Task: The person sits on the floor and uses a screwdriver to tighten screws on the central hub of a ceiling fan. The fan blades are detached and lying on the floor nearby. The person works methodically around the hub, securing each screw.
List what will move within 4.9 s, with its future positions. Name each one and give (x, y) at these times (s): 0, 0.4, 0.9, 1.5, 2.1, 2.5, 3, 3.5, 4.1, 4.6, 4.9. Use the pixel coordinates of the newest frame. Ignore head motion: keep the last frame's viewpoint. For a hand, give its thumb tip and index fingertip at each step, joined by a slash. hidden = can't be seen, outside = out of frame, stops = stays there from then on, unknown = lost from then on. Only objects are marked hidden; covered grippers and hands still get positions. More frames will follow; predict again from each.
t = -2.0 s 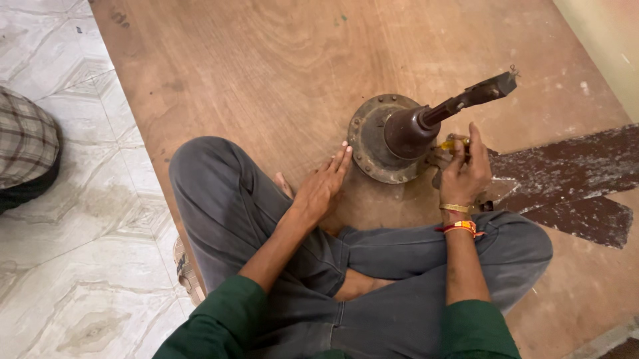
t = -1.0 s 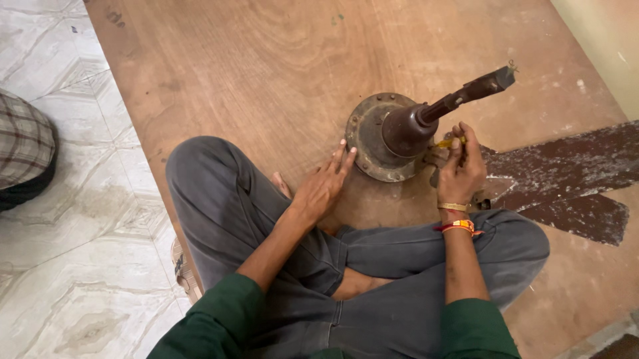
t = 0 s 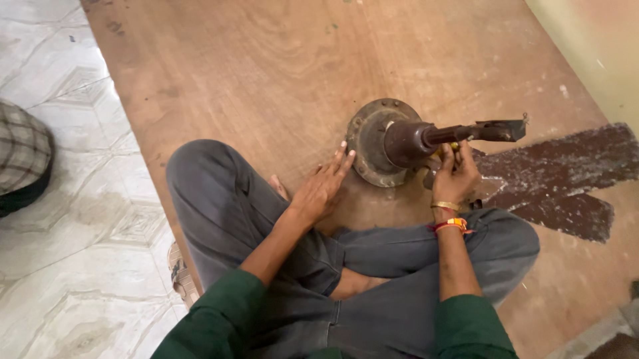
yellow-handled screwdriver: (446, 148) (448, 159) (444, 158) (441, 158) (438, 155) (442, 157) (436, 187) (427, 174) (436, 171) stops
left hand: (335, 192)/(349, 151) (333, 194)/(346, 149) (339, 198)/(347, 151) (339, 197)/(350, 152) (339, 202)/(350, 152) (340, 202)/(348, 153) (342, 199)/(341, 149) (348, 200)/(341, 151) (351, 181)/(325, 145) (352, 184)/(333, 150) (351, 169)/(346, 152)
right hand: (447, 145)/(458, 133) (461, 156)/(467, 147) (454, 155)/(459, 144) (451, 155)/(456, 144) (448, 153)/(450, 143) (452, 151)/(457, 147) (453, 164)/(450, 163) (424, 158)/(415, 173) (426, 166)/(430, 168) (432, 160)/(427, 171) (426, 160)/(425, 162)

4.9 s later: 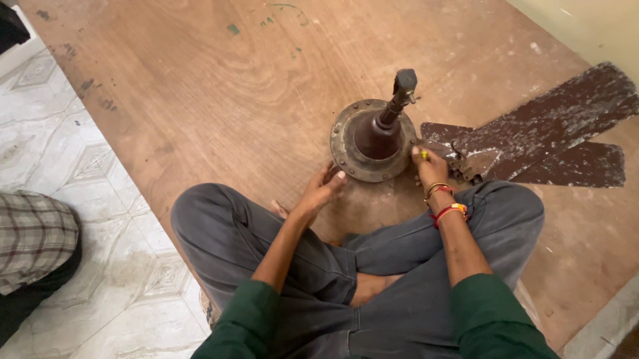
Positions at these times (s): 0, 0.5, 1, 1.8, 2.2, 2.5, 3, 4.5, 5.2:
yellow-handled screwdriver: (423, 156) (410, 162) (398, 166) (397, 165) (435, 158) (428, 150) (415, 141) (410, 139) (411, 137)
brown ceiling fan motor hub with downrod: (373, 140) (362, 143) (354, 147) (350, 144) (353, 141) stops
left hand: (342, 175)/(335, 160) (334, 176)/(334, 165) (330, 187)/(328, 178) (328, 186)/(321, 171) (330, 175)/(321, 168) (336, 174)/(331, 168) (341, 177)/(338, 182) stops
right hand: (412, 147)/(413, 149) (396, 160)/(406, 147) (388, 169)/(397, 157) (386, 163)/(393, 153) (441, 139)/(442, 123) (436, 146)/(442, 137) (415, 140)/(423, 131) (412, 132)/(415, 126) (413, 136)/(420, 115)

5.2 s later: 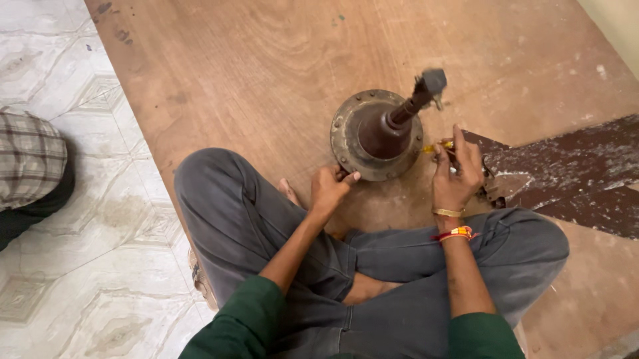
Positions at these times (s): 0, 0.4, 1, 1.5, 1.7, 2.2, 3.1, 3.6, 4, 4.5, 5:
right hand: (440, 146)/(453, 125) (430, 149)/(439, 132) (431, 146)/(442, 129) (427, 148)/(437, 133) (437, 148)/(444, 127) (447, 146)/(463, 126) (451, 134)/(464, 124) (448, 134)/(459, 125) (443, 134)/(449, 123) (447, 140)/(456, 122) (445, 140)/(456, 120)

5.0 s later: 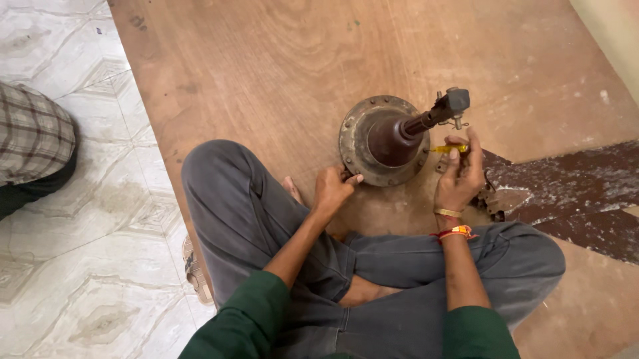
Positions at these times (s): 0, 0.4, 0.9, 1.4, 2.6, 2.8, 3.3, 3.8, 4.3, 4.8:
yellow-handled screwdriver: (447, 149) (444, 147) (435, 147) (441, 143) (472, 213) (465, 220) (459, 226) (467, 232) (456, 194) (461, 155)
left hand: (361, 176)/(350, 175) (363, 177)/(351, 177) (364, 178)/(351, 176) (364, 177)/(349, 177) (351, 228)/(345, 222) (355, 224)/(350, 220) (357, 230)/(354, 227) (362, 229)/(360, 228) (361, 213)/(360, 204) (367, 210)/(368, 194)
right hand: (454, 147)/(467, 128) (446, 147)/(458, 129) (441, 147)/(447, 127) (454, 142)/(467, 116) (485, 206)/(493, 194) (473, 215)/(480, 202) (476, 220)/(483, 209) (485, 231)/(491, 216) (477, 190)/(489, 177) (445, 146)/(448, 146)

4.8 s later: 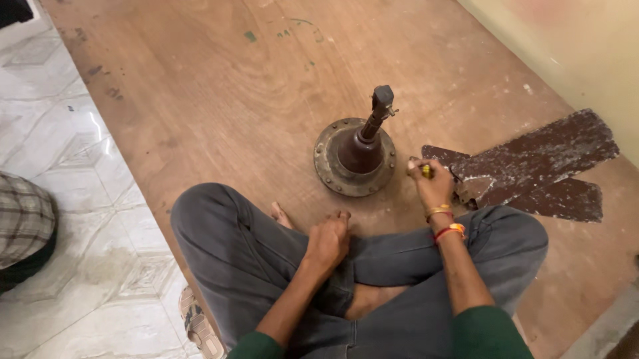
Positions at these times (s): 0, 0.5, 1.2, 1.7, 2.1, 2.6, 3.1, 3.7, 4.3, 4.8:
yellow-handled screwdriver: (426, 172) (403, 178) (419, 180) (417, 183) (421, 182) (419, 183) (416, 182) (414, 182) (420, 170) (419, 171)
brown ceiling fan motor hub with downrod: (355, 157) (361, 163) (369, 166) stops
left hand: (348, 230)/(347, 215) (345, 200)/(335, 179) (341, 212)/(329, 171) stops
right hand: (411, 164)/(414, 164) (398, 175)/(402, 169) (406, 171)/(414, 171) (406, 173)/(417, 175) (406, 173)/(416, 170) (406, 173)/(416, 174) (404, 173)/(415, 174) (406, 177)/(410, 168) (410, 167)/(414, 163) (409, 168)/(413, 165)

